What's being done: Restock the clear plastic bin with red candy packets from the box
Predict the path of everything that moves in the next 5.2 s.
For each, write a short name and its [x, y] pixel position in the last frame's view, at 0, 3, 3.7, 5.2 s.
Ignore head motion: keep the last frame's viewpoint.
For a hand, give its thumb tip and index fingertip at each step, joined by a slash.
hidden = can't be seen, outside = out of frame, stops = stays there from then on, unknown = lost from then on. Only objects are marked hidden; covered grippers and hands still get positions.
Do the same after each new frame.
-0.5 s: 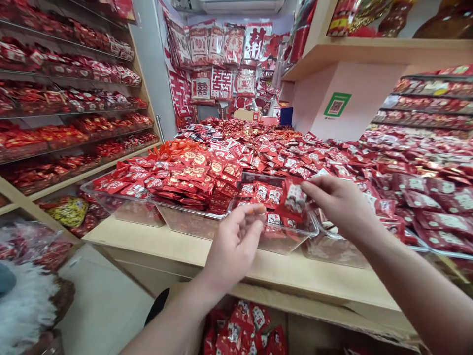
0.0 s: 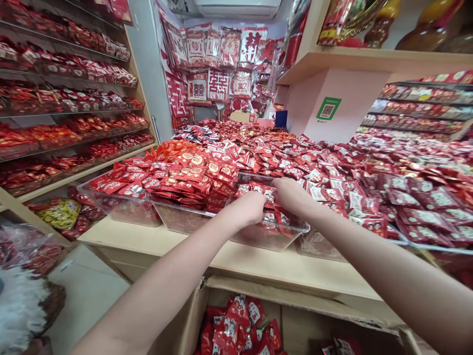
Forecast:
left hand: [261, 213]/[262, 213] [315, 323]/[318, 286] [296, 280]/[286, 257] [270, 211]/[273, 216]

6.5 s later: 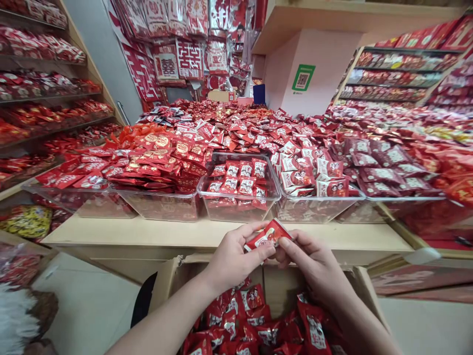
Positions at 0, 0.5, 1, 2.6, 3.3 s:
red candy packet with white edges: [268, 237] [258, 231] [258, 235] [258, 240] [256, 231]
left hand: [275, 245]/[274, 223] [268, 236]/[265, 220] [260, 228]/[257, 225] [255, 223]/[257, 239] [261, 225]/[259, 226]
right hand: [282, 238]/[281, 252] [271, 226]/[269, 232] [266, 235]/[264, 239] [263, 240]/[259, 239] [265, 236]/[259, 229]

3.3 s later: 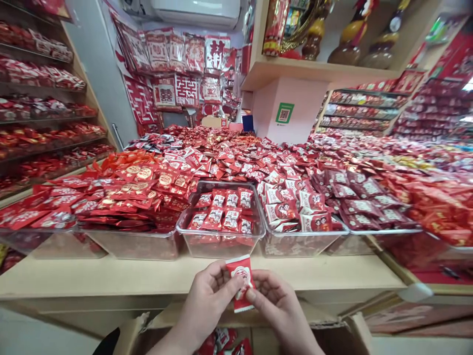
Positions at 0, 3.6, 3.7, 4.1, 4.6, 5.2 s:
red candy packet: hidden [268, 352] [274, 302] [261, 255] [258, 271] [253, 270]
left hand: [245, 276]/[245, 274] [262, 338]/[264, 342] [257, 286]/[260, 295] [259, 254]/[258, 242] [253, 257]/[256, 261] [255, 263]/[249, 246]

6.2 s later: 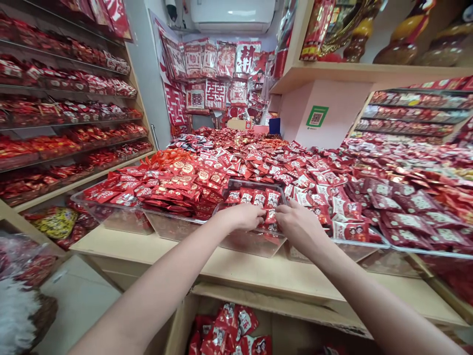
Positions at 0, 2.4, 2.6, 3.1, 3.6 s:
right hand: [280, 220]/[282, 227] [261, 201]/[258, 195] [257, 209]/[258, 202] [259, 201]/[262, 203] [266, 200]/[266, 202]

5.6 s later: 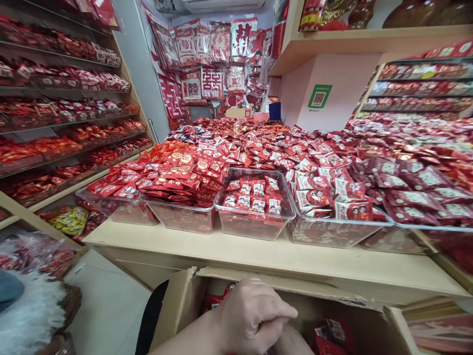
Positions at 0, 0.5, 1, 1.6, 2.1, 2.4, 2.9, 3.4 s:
red and white candy packet: hidden [290, 293] [276, 249] [273, 248] [274, 247] [315, 174] [304, 165] [304, 167]
left hand: [285, 318]/[303, 320] [268, 250]/[274, 242] [279, 239]/[274, 246] [275, 245]/[276, 251] [273, 243]/[276, 242] [272, 250]/[275, 243] [275, 271]/[285, 259] [275, 278]/[286, 267]

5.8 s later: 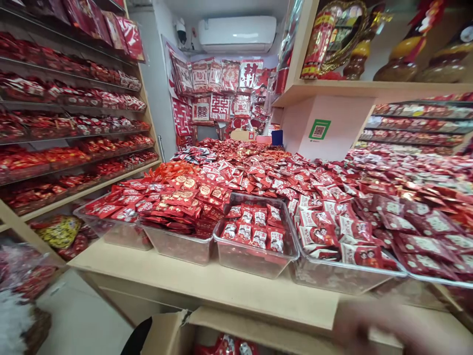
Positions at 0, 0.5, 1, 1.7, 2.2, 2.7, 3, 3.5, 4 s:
red candy packet: hidden hidden outside [273, 288] [294, 283] [296, 285] [300, 247] [237, 220] [238, 216]

